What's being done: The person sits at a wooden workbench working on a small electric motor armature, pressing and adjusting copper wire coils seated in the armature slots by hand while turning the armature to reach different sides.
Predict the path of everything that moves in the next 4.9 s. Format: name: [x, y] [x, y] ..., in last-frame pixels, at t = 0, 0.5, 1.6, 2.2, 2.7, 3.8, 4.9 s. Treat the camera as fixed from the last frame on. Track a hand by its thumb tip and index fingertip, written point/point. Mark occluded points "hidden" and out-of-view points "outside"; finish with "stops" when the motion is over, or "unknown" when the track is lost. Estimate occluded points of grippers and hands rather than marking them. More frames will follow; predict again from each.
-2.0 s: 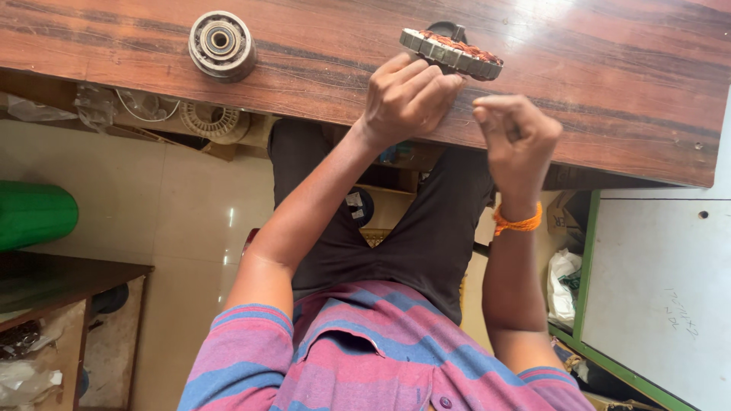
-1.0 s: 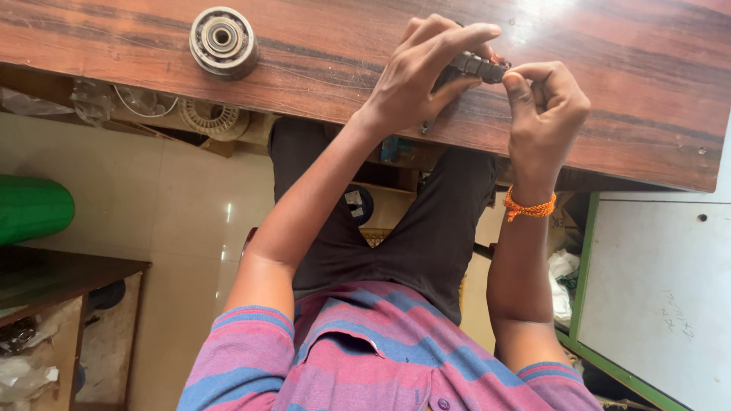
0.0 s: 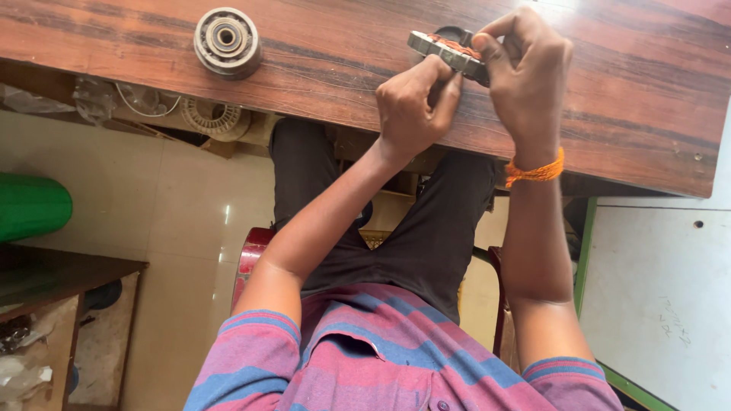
motor armature with copper coils: [455, 56] [469, 61] [461, 59] [465, 60] [468, 68] [466, 57] [469, 65]
left hand: [456, 74]/[445, 85] [484, 95]/[499, 70] [460, 87]/[452, 93] [481, 90]/[499, 68] [485, 89]/[492, 58] [470, 95]/[477, 88] [480, 90]/[499, 48]
right hand: [480, 37]/[486, 42] [511, 36]/[513, 39] [494, 92]/[497, 97] [512, 49]/[512, 49] [503, 92]/[506, 94] [471, 118]/[475, 112] [506, 72]/[513, 74]

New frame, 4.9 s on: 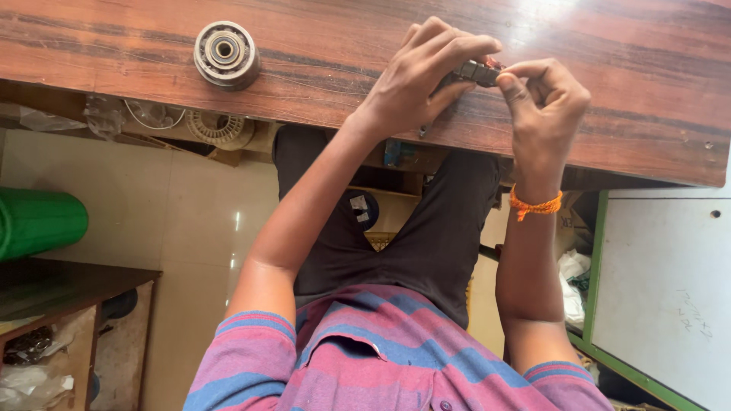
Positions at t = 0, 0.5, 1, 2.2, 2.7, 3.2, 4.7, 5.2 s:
motor armature with copper coils: [464, 66] [460, 59] [447, 56] [463, 63] [461, 67] stops
left hand: [476, 90]/[492, 48] [466, 87]/[477, 76] [454, 81]/[447, 85] [471, 82]/[494, 48] [465, 83]/[482, 56] [466, 95]/[475, 88] [481, 96]/[492, 52] [476, 91]/[486, 69]
right hand: [501, 71]/[508, 73] [467, 107]/[470, 108] [482, 70]/[488, 68] [515, 55]/[518, 65] [514, 69]/[517, 76] [466, 111]/[471, 116] [506, 79]/[509, 80] [474, 99]/[480, 101]

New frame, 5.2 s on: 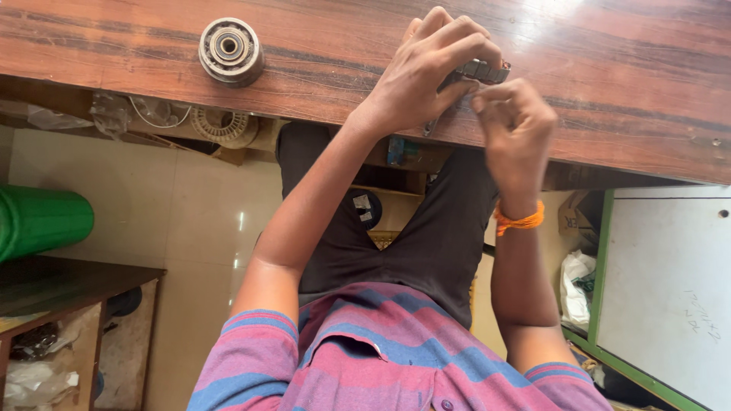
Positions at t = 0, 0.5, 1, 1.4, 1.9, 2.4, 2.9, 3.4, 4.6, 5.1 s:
motor armature with copper coils: [464, 66] [458, 58] [454, 56] [474, 65] [465, 68] [468, 73] [456, 65] [442, 60] [457, 59] [450, 65]
left hand: [480, 89]/[491, 67] [464, 83]/[457, 87] [463, 76]/[453, 85] [487, 89]/[498, 40] [479, 89]/[491, 63] [474, 92]/[494, 66] [464, 102]/[474, 97] [446, 85]/[437, 89] [462, 72]/[497, 39] [448, 123]/[440, 102]
right hand: [478, 97]/[484, 99] [490, 109]/[492, 108] [485, 34]/[489, 37] [508, 37]/[512, 42] [508, 68]/[513, 76] [493, 93]/[498, 96] [461, 137]/[464, 136] [473, 63]/[475, 64] [441, 112]/[438, 110] [444, 139]/[445, 135]

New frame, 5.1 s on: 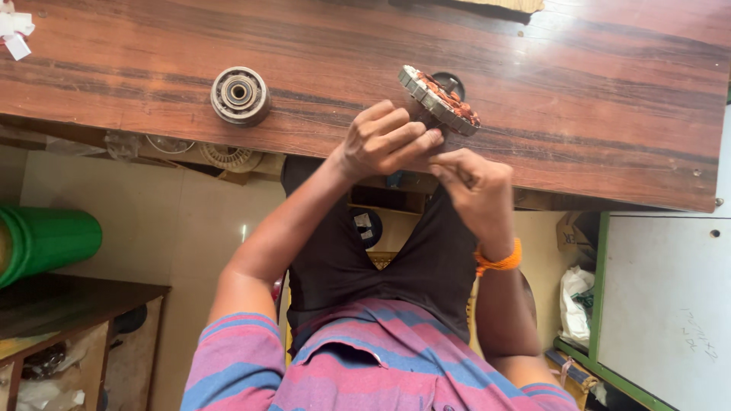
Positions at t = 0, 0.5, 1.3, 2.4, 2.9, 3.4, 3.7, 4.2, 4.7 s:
motor armature with copper coils: [440, 99] [434, 102] [442, 117] [432, 103] [432, 96] [446, 99] [440, 101] [443, 114] [440, 107]
left hand: [440, 151]/[432, 132] [434, 124]/[425, 134] [445, 148]/[455, 83] [420, 139]/[431, 130] [433, 123]/[424, 130] [434, 117]/[428, 130] [445, 117]/[442, 108] [439, 133]/[453, 82] [443, 135]/[456, 118]
right hand: [436, 165]/[437, 161] [447, 87]/[452, 89] [470, 107]/[471, 107] [411, 148]/[413, 148] [454, 118]/[460, 121] [460, 80]/[467, 85] [476, 87]/[479, 90] [489, 118]/[489, 117] [437, 141]/[439, 145]

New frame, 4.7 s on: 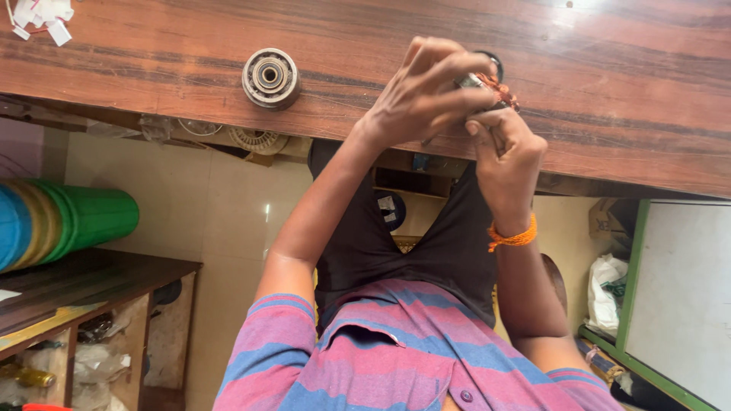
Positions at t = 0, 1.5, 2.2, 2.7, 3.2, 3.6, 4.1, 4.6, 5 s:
motor armature with copper coils: [477, 85] [477, 88] [478, 85] [480, 73] [475, 67] [475, 70] [478, 83] [475, 92] [473, 86]
left hand: [479, 115]/[495, 96] [481, 118]/[487, 61] [477, 106]/[490, 75] [472, 117]/[481, 106] [472, 92]/[460, 97] [466, 86]/[458, 93] [470, 108]/[486, 73] [464, 116]/[480, 85] [458, 120]/[473, 96]
right hand: [472, 121]/[474, 126] [518, 94]/[521, 92] [505, 107]/[508, 109] [477, 122]/[481, 124] [499, 69]/[502, 74] [501, 54]/[505, 59] [517, 69]/[514, 69] [482, 130]/[482, 132] [464, 123]/[461, 120]

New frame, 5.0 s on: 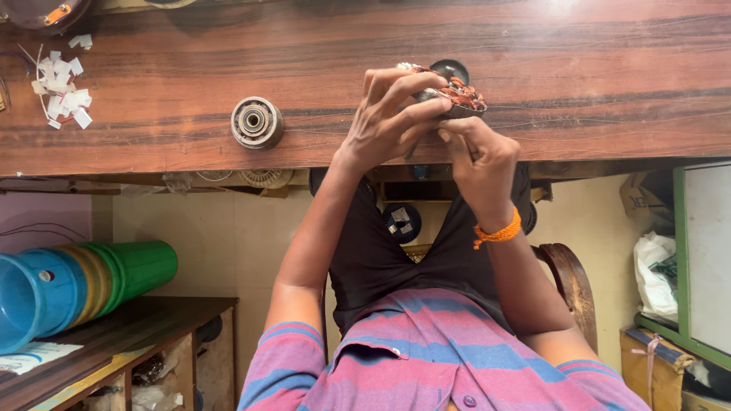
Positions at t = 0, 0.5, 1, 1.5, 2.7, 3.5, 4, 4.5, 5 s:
left hand: [441, 126]/[447, 102] [430, 107]/[441, 84] [420, 105]/[428, 74] [434, 143]/[430, 133] [443, 136]/[437, 60] [444, 129]/[450, 98] [433, 113]/[421, 122] [438, 100]/[429, 110] [443, 119]/[453, 78]
right hand: [446, 129]/[443, 126] [443, 126]/[441, 121] [419, 127]/[412, 121] [443, 162]/[445, 156] [500, 101]/[501, 103] [421, 140]/[421, 133] [452, 108]/[459, 107] [467, 69]/[469, 69] [493, 97]/[495, 97]

